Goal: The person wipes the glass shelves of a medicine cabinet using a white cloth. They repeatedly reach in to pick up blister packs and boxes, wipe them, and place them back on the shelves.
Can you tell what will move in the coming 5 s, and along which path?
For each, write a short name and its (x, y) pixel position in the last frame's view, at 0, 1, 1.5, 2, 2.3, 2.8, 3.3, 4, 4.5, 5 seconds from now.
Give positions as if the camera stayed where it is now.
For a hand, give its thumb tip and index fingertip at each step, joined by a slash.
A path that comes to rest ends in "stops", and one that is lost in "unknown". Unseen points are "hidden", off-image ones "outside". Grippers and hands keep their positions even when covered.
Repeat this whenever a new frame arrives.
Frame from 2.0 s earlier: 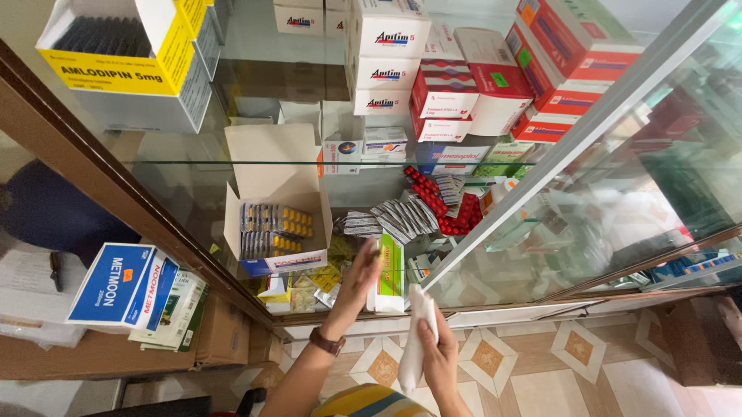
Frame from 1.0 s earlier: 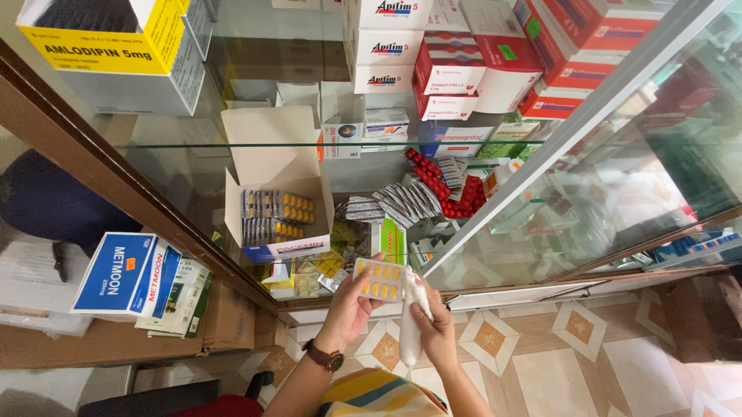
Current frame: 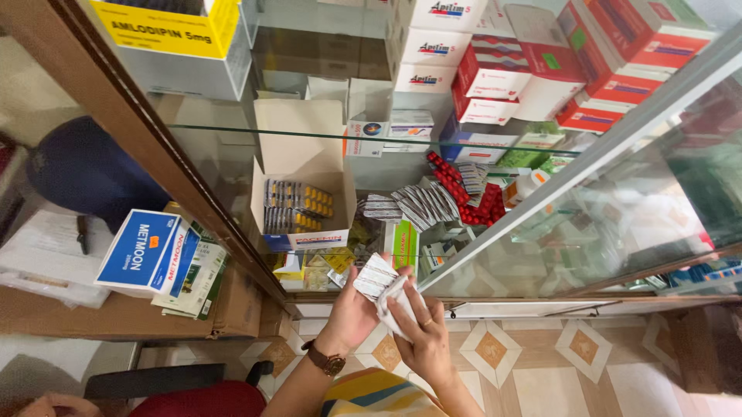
white cloth: (395, 307) (395, 322) (406, 325) (408, 325) (414, 325) (427, 326) (429, 300) (393, 284) (394, 303) (408, 319)
blister pack of yellow pills: (376, 278) (312, 214) (314, 202) (321, 202) hidden hidden hidden hidden hidden hidden
blister pack of yellow pills: hidden hidden hidden hidden (381, 209) (384, 228) (392, 260) (392, 268) (379, 267) (391, 286)
left hand: (349, 265)/(389, 254) (300, 208)/(296, 190) (311, 209)/(304, 201) (319, 195)/(310, 191) (404, 244)/(400, 239) (404, 267)/(392, 230) (380, 258)/(389, 251) (360, 269)/(403, 252) (358, 261)/(378, 234) (382, 267)/(392, 252)
right hand: (396, 326)/(391, 301) (395, 311)/(392, 295) (404, 313)/(401, 299) (408, 313)/(406, 298) (415, 313)/(413, 297) (429, 314)/(427, 300) (436, 293)/(447, 271) (388, 299)/(387, 276) (402, 324)/(387, 297) (419, 300)/(413, 285)

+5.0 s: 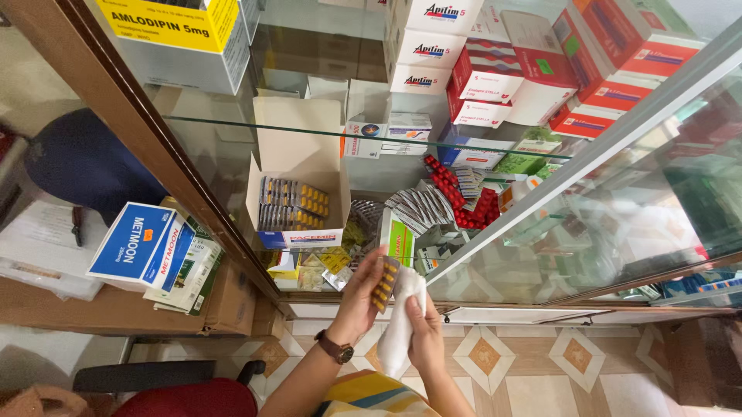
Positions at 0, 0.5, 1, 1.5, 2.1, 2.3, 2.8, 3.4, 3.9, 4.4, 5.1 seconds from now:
white cloth: (401, 319) (382, 301) (359, 326) (371, 332) (378, 336) (380, 336) (382, 338) (387, 337) (389, 335) (420, 336) (427, 300)
blister pack of yellow pills: (385, 284) (373, 279) (339, 265) (335, 265) (314, 200) (318, 203) (325, 199) (327, 194) hidden hidden hidden
left hand: (376, 265)/(387, 250) (362, 270)/(381, 244) (323, 253)/(330, 237) (311, 253)/(316, 250) (307, 184)/(298, 181) (307, 191)/(298, 174) (329, 207)/(331, 208) (331, 202)/(328, 206) (321, 186)/(326, 174) (428, 244)/(413, 212) (381, 263)/(404, 258)
right hand: (412, 300)/(407, 284) (381, 302)/(383, 275) (361, 339)/(349, 311) (368, 322)/(366, 289) (372, 325)/(372, 293) (375, 326)/(376, 295) (376, 327)/(377, 296) (382, 326)/(382, 298) (386, 326)/(387, 300) (426, 323)/(426, 303) (430, 299)/(438, 277)

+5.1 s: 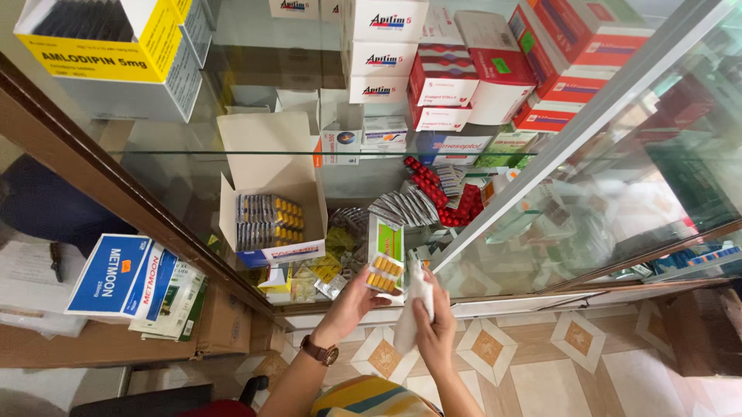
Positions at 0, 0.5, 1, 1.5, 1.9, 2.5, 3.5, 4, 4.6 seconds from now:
white cloth: (414, 305) (371, 305) (389, 303) (407, 327) (379, 317) (360, 319) (361, 350) (368, 347) (373, 346)
blister pack of yellow pills: (385, 273) (384, 284) (369, 284) (377, 297) (373, 291) (349, 282) (330, 288) (285, 219) (290, 216)
left hand: (365, 272)/(389, 264) (353, 277)/(388, 265) (357, 278)/(381, 255) (362, 281)/(370, 271) (363, 293)/(381, 276) (325, 281)/(348, 250) (303, 279)/(308, 277) (271, 216)/(261, 198) (285, 229)/(277, 205)
right hand: (417, 303)/(423, 280) (370, 326)/(360, 307) (392, 324)/(379, 298) (420, 313)/(414, 299) (381, 319)/(385, 292) (358, 342)/(350, 314) (360, 340)/(355, 309) (365, 337)/(361, 309) (370, 333)/(368, 305)

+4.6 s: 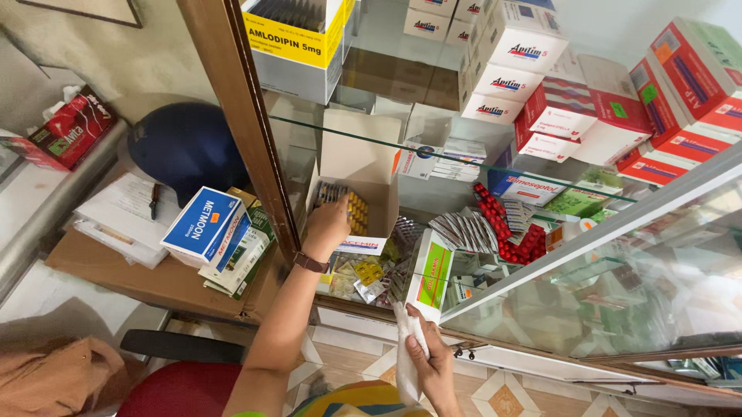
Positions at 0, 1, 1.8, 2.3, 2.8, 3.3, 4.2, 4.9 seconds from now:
white cloth: (408, 351) (448, 366) (457, 334) (422, 306) (416, 303) (436, 361) (411, 321) (386, 338)
blister pack of yellow pills: hidden hidden (437, 281) (422, 289) (414, 283) (409, 291) (406, 297) (381, 285)
left hand: (346, 219)/(345, 196) (458, 249)/(448, 222) (420, 271)/(441, 270) (406, 281)/(434, 285) (397, 276)/(427, 273) (392, 265)/(410, 268) (399, 281)/(426, 267) (356, 258)/(374, 257)
right hand: (408, 337)/(411, 310) (455, 354)/(457, 332) (463, 324)/(469, 303) (407, 320)/(417, 297) (417, 325)/(414, 295) (442, 339)/(437, 326) (410, 315)/(418, 288) (384, 350)/(383, 321)

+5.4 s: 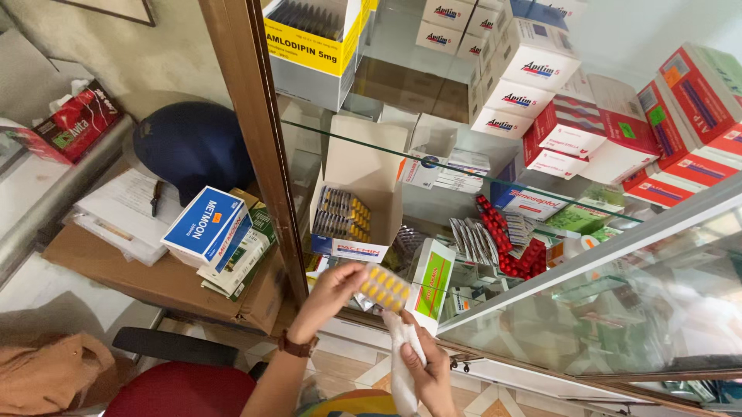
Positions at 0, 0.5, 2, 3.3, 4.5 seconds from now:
white cloth: (402, 359) (407, 360) (445, 384) (417, 310) (418, 355)
blister pack of yellow pills: (384, 287) (366, 208) hidden hidden hidden
blister pack of yellow pills: hidden hidden hidden (426, 293) (417, 318)
left hand: (365, 274)/(372, 273) (356, 200)/(356, 202) (447, 247)/(456, 238) (401, 278)/(439, 272) (413, 288)/(428, 285)
right hand: (404, 346)/(406, 316) (408, 347)/(412, 319) (450, 372)/(458, 347) (407, 328)/(413, 305) (431, 337)/(428, 320)

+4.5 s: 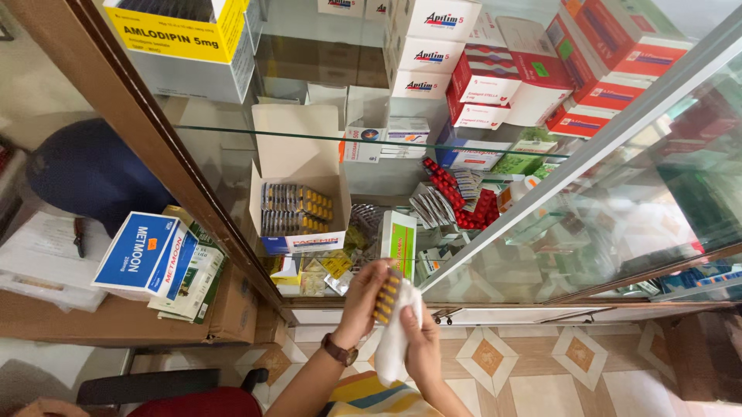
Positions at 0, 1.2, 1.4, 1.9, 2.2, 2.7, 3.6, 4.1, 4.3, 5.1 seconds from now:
white cloth: (398, 330) (354, 336) (362, 339) (379, 333) (382, 333) (389, 334) (426, 338) (424, 329) (419, 301) (379, 291)
blister pack of yellow pills: (388, 295) (332, 280) (337, 282) (311, 232) (307, 210) (313, 206) hidden hidden hidden hidden
blister pack of yellow pills: hidden hidden hidden hidden hidden hidden (420, 205) (403, 220) (393, 255) (380, 274)
left hand: (378, 267)/(393, 260) (305, 255)/(327, 259) (311, 258)/(337, 258) (296, 239)/(302, 232) (295, 208)/(285, 190) (318, 221)/(307, 207) (416, 225)/(424, 213) (401, 237)/(404, 229) (382, 259)/(384, 253) (354, 269)/(397, 261)
right hand: (407, 310)/(401, 294) (356, 350)/(343, 323) (361, 338)/(356, 304) (379, 320)/(375, 292) (382, 319)/(379, 294) (389, 320)/(388, 294) (432, 324)/(430, 301) (435, 314)/(431, 299) (425, 293)/(431, 273) (379, 307)/(377, 283)

